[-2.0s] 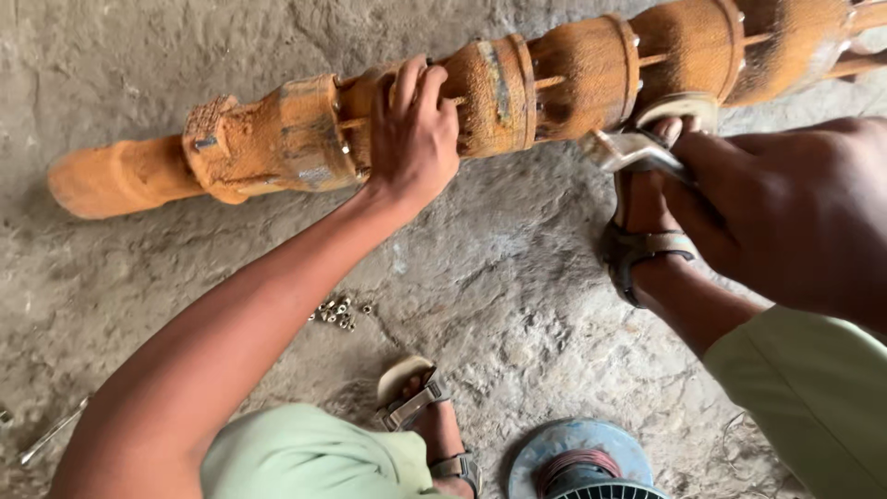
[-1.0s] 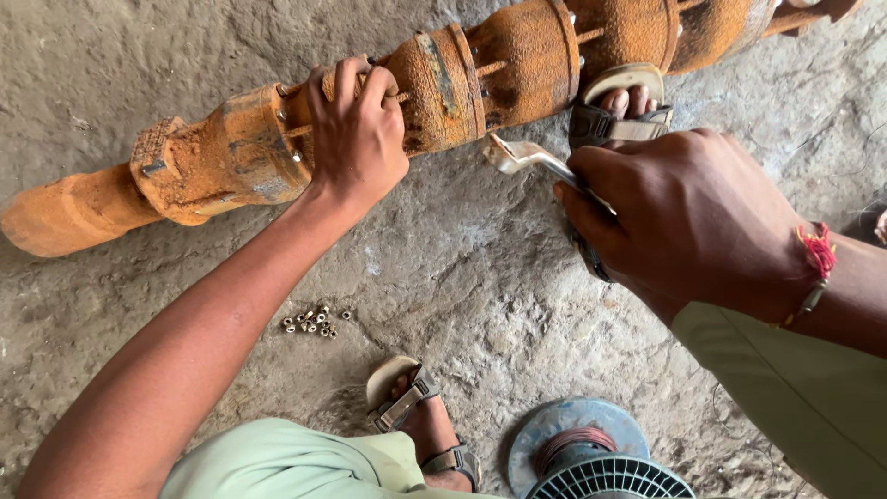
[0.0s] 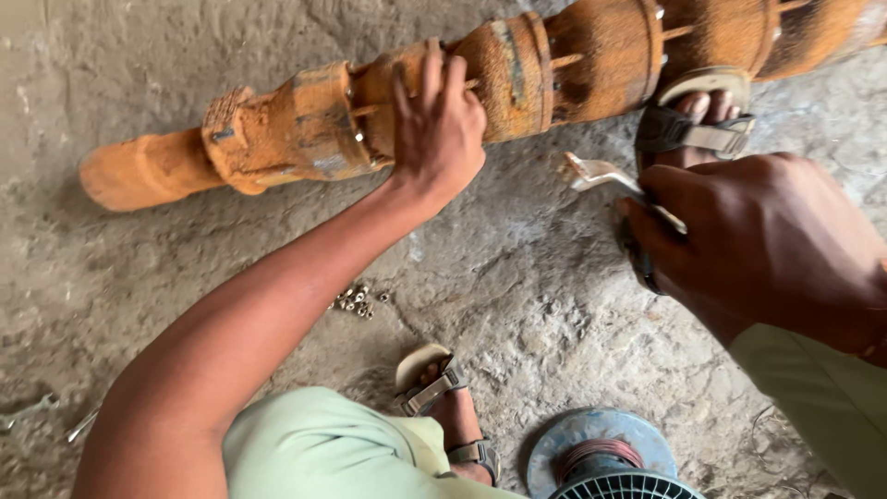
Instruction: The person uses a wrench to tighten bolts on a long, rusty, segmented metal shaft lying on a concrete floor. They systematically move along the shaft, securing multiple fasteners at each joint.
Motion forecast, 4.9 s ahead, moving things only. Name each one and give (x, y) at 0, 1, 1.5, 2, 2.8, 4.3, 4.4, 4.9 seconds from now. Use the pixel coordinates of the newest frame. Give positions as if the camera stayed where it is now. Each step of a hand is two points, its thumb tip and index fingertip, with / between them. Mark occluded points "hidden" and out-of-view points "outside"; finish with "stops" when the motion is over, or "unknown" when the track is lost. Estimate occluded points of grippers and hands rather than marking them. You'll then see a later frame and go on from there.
long rusty segmented metal shaft: (482, 83) (484, 85) (480, 84) (480, 88) (492, 99) (481, 77) (473, 79) (450, 92)
silver offset ring wrench: (674, 222) (662, 237) (658, 239) (654, 244) (693, 243) (848, 177) (767, 213) (679, 190)
left hand: (464, 108)/(455, 112) (470, 105)/(458, 99) (443, 123)/(442, 106) (437, 99)/(436, 88) (463, 93)/(446, 99) (503, 137)/(508, 132) (521, 105)/(534, 79) (558, 142)/outside
right hand: (630, 217)/(659, 217) (613, 233)/(642, 227) (626, 234)/(645, 234) (620, 233)/(639, 233) (645, 243)/(666, 234) (781, 202)/(807, 187) (730, 205)/(752, 187) (667, 173)/(663, 153)

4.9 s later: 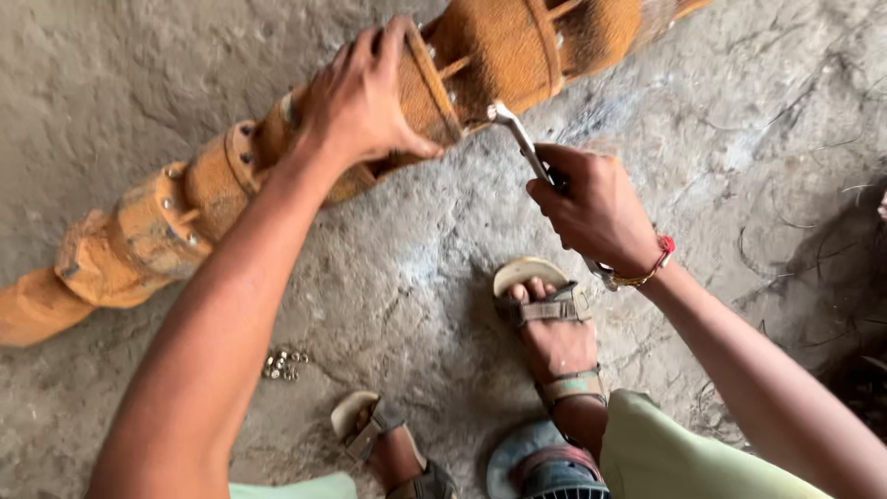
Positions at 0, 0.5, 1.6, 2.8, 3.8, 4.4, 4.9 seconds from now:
long rusty segmented metal shaft: (308, 150) (321, 161) (335, 174) (332, 159) (328, 141) (319, 136) (315, 134)
silver offset ring wrench: (554, 194) (546, 203) (552, 231) (558, 223) (529, 170) (550, 195) (558, 161)
left hand: (437, 165)/(396, 18) (456, 187)/(414, 55) (476, 185)/(445, 70) (499, 121)/(530, 90) (479, 160)/(514, 73) (465, 152)/(456, 14) (470, 145)/(459, 13)
right hand: (533, 183)/(531, 160) (528, 201)/(518, 173) (531, 218)/(543, 212) (464, 295)/(440, 213) (510, 151)/(526, 158) (535, 176)/(549, 187) (531, 148)/(570, 146)

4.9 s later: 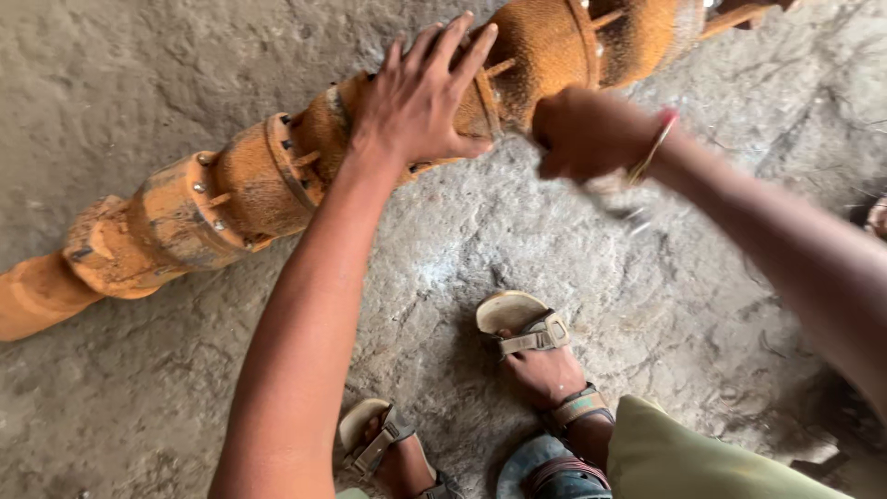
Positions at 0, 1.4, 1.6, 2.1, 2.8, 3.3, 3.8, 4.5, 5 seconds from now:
silver offset ring wrench: (575, 173) (540, 199) (539, 201) (568, 200) (562, 201) (581, 195) (600, 142) (542, 187) (587, 185)
left hand: (489, 156)/(490, 29) (467, 140)/(514, 139) (456, 136)/(529, 103) (490, 156)/(492, 43) (497, 158)/(501, 48) (500, 151)/(507, 43) (500, 146)/(504, 46) (497, 156)/(502, 46) (498, 147)/(505, 46)
right hand: (547, 161)/(584, 160) (512, 197)/(547, 142) (504, 189)/(544, 139) (545, 165)/(549, 175) (521, 151)/(527, 147) (557, 163)/(559, 166) (528, 152)/(552, 158) (520, 166)/(527, 143) (550, 155)/(555, 166)

